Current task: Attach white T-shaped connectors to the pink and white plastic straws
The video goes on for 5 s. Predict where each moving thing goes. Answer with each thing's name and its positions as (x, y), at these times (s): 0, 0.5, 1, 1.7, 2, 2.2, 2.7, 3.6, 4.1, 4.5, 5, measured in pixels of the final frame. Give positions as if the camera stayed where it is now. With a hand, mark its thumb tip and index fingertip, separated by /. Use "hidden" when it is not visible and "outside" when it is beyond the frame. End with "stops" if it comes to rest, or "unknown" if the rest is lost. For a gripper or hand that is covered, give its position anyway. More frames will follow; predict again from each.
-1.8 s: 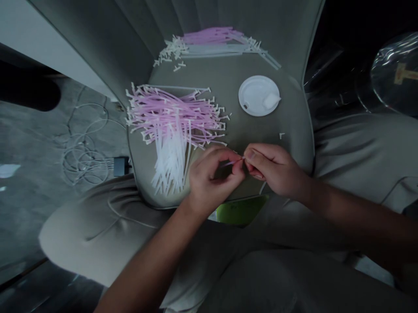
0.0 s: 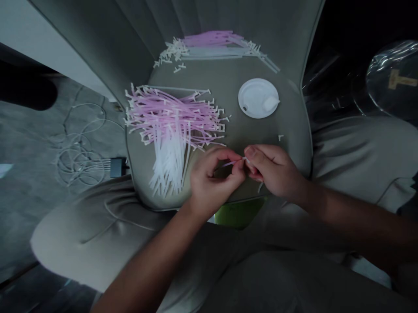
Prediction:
pink plastic straw: (229, 163) (229, 163) (227, 160) (226, 161) (228, 161) (229, 162) (229, 160) (229, 162) (230, 154) (224, 156) (222, 157)
white plastic straw: (260, 185) (261, 185) (264, 172) (262, 170) (262, 169) (263, 169) (265, 180) (265, 181) (272, 180) (270, 184) (257, 178)
left hand: (241, 162)/(240, 161) (240, 161)/(240, 161) (239, 159)/(239, 158) (238, 160)/(238, 160) (238, 160)/(239, 160) (240, 160)/(242, 160) (240, 159)/(241, 158) (241, 159)/(242, 160) (241, 158)/(243, 155) (236, 164)/(238, 161) (233, 169)/(233, 165)
right hand: (244, 146)/(254, 171) (243, 148)/(253, 171) (246, 141)/(254, 168) (247, 149)/(255, 171) (247, 151)/(256, 171) (248, 153)/(257, 171) (245, 144)/(253, 168) (242, 150)/(255, 168) (240, 152)/(249, 166) (239, 175)/(246, 173) (244, 165)/(241, 157)

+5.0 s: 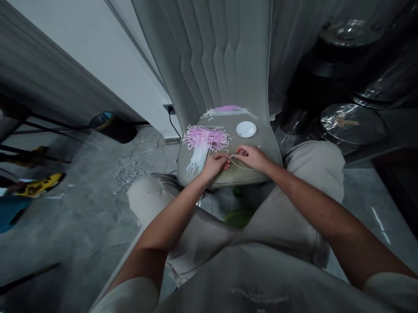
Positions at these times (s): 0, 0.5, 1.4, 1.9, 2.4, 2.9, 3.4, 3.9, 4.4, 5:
pink plastic straw: (227, 159) (232, 157) (231, 158) (231, 157) (234, 154) stops
white T-shaped connector: (259, 147) (259, 146) (257, 145) (241, 150) (238, 152) (238, 156) (238, 158) (240, 153) (241, 147) (237, 149)
left hand: (230, 158)/(230, 158) (233, 160)/(233, 159) (230, 163)/(228, 160) (236, 156)/(236, 150) (236, 156)/(238, 154) (236, 158)/(238, 159) (236, 160)/(238, 160) (235, 156)/(236, 153) (236, 153)/(235, 154) (237, 152)/(237, 151)
right hand: (236, 156)/(235, 154) (255, 137)/(253, 140) (256, 147)/(255, 146) (239, 150)/(240, 149) (239, 153)/(238, 152) (237, 156)/(237, 156) (238, 159)/(239, 159) (240, 152)/(241, 154) (241, 146)/(241, 148) (237, 147)/(238, 150)

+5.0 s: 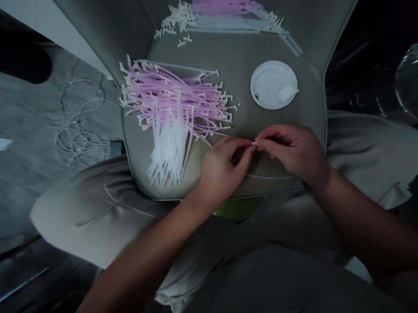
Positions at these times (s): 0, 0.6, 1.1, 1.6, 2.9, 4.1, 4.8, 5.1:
right hand: (256, 141)/(254, 143) (256, 144)/(253, 148) (257, 139)/(254, 147) (257, 140)/(254, 147) (256, 143)/(250, 148) (256, 144)/(250, 151) stops

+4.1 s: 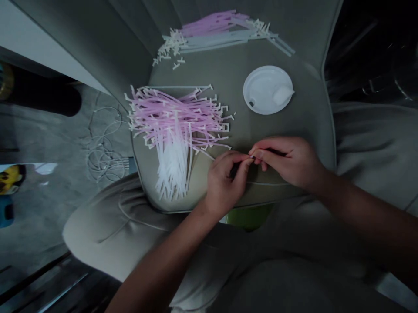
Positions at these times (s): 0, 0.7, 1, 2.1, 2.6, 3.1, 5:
pink plastic straw: (248, 159) (246, 157) (245, 158) (239, 161) (231, 202) hidden hidden
white T-shaped connector: (251, 156) (250, 154) (250, 155) (263, 136) (265, 157) hidden hidden
left hand: (252, 160)/(252, 160) (248, 160)/(248, 158) (246, 161)/(248, 158) (242, 160)/(239, 162) (177, 180)/(206, 141) outside/(356, 268) unknown
right hand: (255, 153)/(249, 160) (254, 154)/(249, 161) (254, 154)/(247, 159) (268, 139)/(260, 135) (275, 158)/(275, 124) (239, 261)/(225, 224) unknown

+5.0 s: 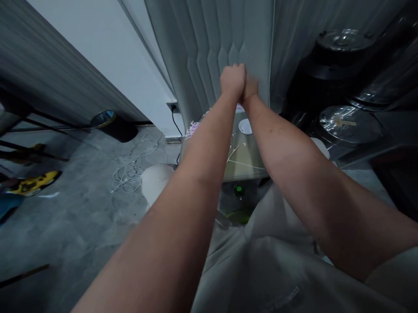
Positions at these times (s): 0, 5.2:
left hand: (242, 70)/(245, 74) (160, 163)/(152, 167)

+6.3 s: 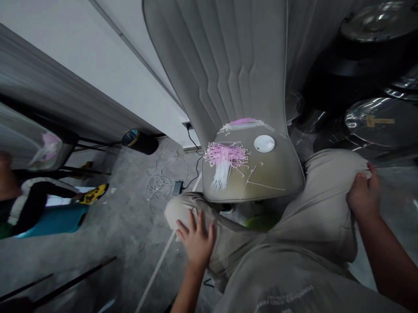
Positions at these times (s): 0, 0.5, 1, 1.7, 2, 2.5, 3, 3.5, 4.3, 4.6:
left hand: (211, 223)/(201, 212) (273, 232)/(267, 236) (283, 224)/(279, 231) (280, 221)/(280, 228) (280, 221)/(280, 228) (280, 220)/(280, 227) (280, 220)/(280, 226) (280, 220)/(280, 227) (281, 223)/(280, 229) (279, 229)/(280, 231)

